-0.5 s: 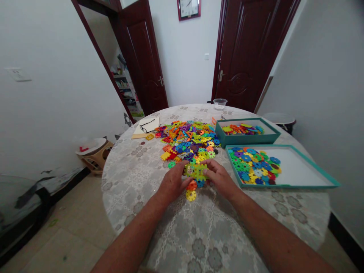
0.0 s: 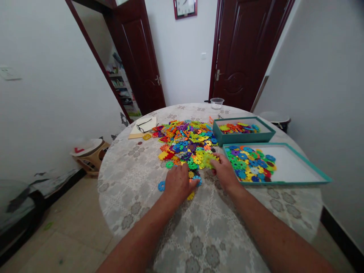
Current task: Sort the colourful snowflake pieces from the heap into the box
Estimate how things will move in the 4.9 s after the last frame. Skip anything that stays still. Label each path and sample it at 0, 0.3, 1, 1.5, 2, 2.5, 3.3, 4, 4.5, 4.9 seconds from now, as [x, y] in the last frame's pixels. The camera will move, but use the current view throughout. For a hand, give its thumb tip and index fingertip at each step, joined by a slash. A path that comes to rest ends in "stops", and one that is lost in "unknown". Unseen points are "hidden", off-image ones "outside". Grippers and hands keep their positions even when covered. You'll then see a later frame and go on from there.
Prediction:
bunch of lime-green pieces: [208, 160] [207, 163] [200, 161] [196, 164] [207, 159] [253, 125] hidden hidden hidden hidden
left hand: [197, 181]/[188, 170] [195, 176]/[191, 169] [187, 164]/[190, 160] [189, 167]/[191, 163] [188, 167]/[190, 164] [182, 163]/[184, 161] [170, 158]/[172, 156] [174, 178]/[166, 174] [185, 169]/[183, 159] [187, 165]/[186, 163]
right hand: [211, 160]/[211, 154] [209, 162]/[208, 156] [204, 165]/[203, 158] [196, 172]/[194, 162] [208, 162]/[208, 153] [258, 128]/[251, 122] [190, 190]/[187, 182] [199, 173]/[194, 170] [197, 176]/[192, 171] [196, 177]/[192, 173]

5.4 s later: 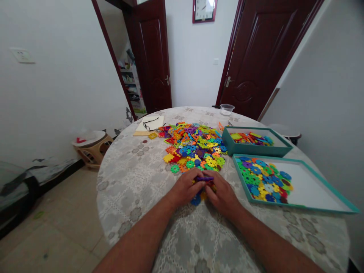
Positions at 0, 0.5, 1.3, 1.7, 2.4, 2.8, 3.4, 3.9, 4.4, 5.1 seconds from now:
bunch of purple pieces: [204, 179] [207, 177] [211, 179] [212, 180] [211, 179] [211, 178] [212, 178] [216, 176] [226, 168] hidden
bunch of red and orange pieces: hidden hidden [174, 156] [175, 157] [180, 159] [183, 161] [190, 171] [190, 167] stops
left hand: [204, 183]/[205, 182] [205, 183]/[205, 178] [173, 161]/[173, 155] [173, 163]/[171, 149] [176, 163]/[181, 154] [179, 161]/[184, 156] [190, 171]/[190, 162] [192, 168]/[191, 169] [191, 166]/[189, 170] [193, 169]/[192, 170]
right hand: [206, 184]/[202, 173] [215, 175]/[212, 183] [210, 180]/[210, 182] [212, 179]/[212, 168] [211, 180]/[210, 169] [210, 180]/[210, 169] [212, 179]/[212, 168] [217, 174]/[217, 163] [224, 168]/[225, 166] [224, 140]/[222, 136]

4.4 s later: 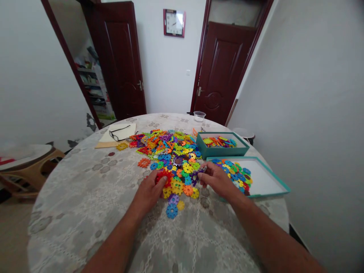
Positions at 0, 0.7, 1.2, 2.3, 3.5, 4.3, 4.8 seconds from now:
bunch of red and orange pieces: [164, 177] [166, 179] [172, 184] [184, 183] [178, 189] [177, 189] [178, 184]
left hand: [166, 177]/[164, 182] [168, 180]/[168, 181] [175, 187]/[176, 185] [159, 175]/[161, 172] [155, 180]/[155, 178] [147, 168]/[148, 177] [160, 172]/[158, 183]
right hand: [198, 175]/[200, 172] [197, 147]/[195, 143] [181, 176]/[178, 176] [184, 180]/[184, 183] [181, 189]/[179, 185] [180, 190]/[179, 188] [180, 183]/[179, 183]

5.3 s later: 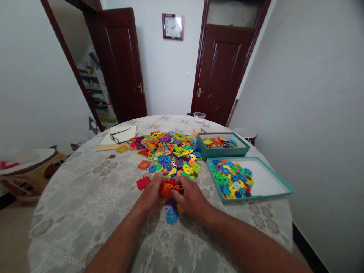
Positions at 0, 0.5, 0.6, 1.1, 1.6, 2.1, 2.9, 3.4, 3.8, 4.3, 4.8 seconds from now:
bunch of red and orange pieces: [169, 187] [184, 174] [208, 148] hidden hidden hidden hidden hidden hidden hidden hidden
bunch of yellow and orange pieces: hidden hidden hidden hidden hidden hidden [171, 191] [178, 184] [175, 182] [172, 185] [184, 177]
left hand: [163, 174]/[169, 173] [160, 171]/[166, 168] [161, 176]/[160, 171] [162, 192]/[165, 180] [162, 192]/[168, 180] [146, 178]/[151, 174] [165, 189]/[160, 178] [161, 189]/[160, 177] [164, 185]/[166, 181] [168, 184]/[174, 182] [150, 215]/[154, 192]
right hand: [173, 191]/[172, 186] [188, 175]/[182, 166] [211, 151]/[206, 144] [240, 143]/[234, 140] [179, 195]/[173, 185] [178, 188]/[175, 183] [174, 193]/[173, 194] [179, 187]/[176, 187] [182, 185]/[178, 184] [178, 190]/[176, 190] [184, 180]/[182, 176]

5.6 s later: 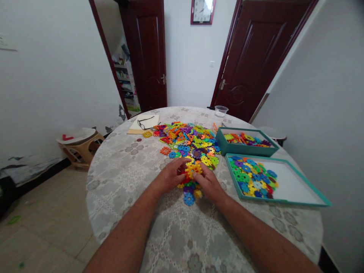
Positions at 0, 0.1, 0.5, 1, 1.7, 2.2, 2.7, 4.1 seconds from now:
bunch of yellow and orange pieces: [193, 170] [193, 170] [193, 169] [254, 134] hidden hidden hidden hidden
left hand: [183, 176]/[190, 162] [185, 175]/[190, 163] [187, 165]/[188, 162] [181, 183]/[181, 166] [186, 183]/[184, 172] [187, 172]/[185, 172] [184, 171]/[184, 171] [192, 178]/[193, 177]
right hand: [192, 173]/[193, 172] [193, 173]/[194, 172] [193, 176]/[192, 167] [257, 137]/[253, 133] [199, 193]/[198, 183] [215, 179]/[210, 175] [204, 183]/[205, 178] [206, 179]/[206, 172]

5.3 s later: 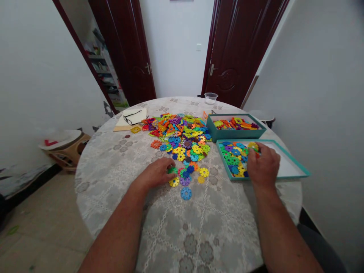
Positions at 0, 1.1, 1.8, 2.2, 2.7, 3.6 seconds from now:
bunch of green, orange and yellow snowflakes: [254, 149] [265, 167] stops
bunch of yellow and mixed-colour snowflakes: hidden [201, 174] [195, 181] [189, 177] [189, 176] [191, 171]
left hand: [174, 175]/[174, 168] [172, 178]/[174, 173] [181, 182]/[182, 173] [183, 184]/[187, 168] [183, 184]/[184, 176] [190, 179]/[196, 160]
right hand: [251, 148]/[254, 142] [205, 175]/[202, 171] [197, 185]/[191, 178] [194, 185]/[188, 170] [193, 184]/[187, 177] [189, 180]/[187, 174]

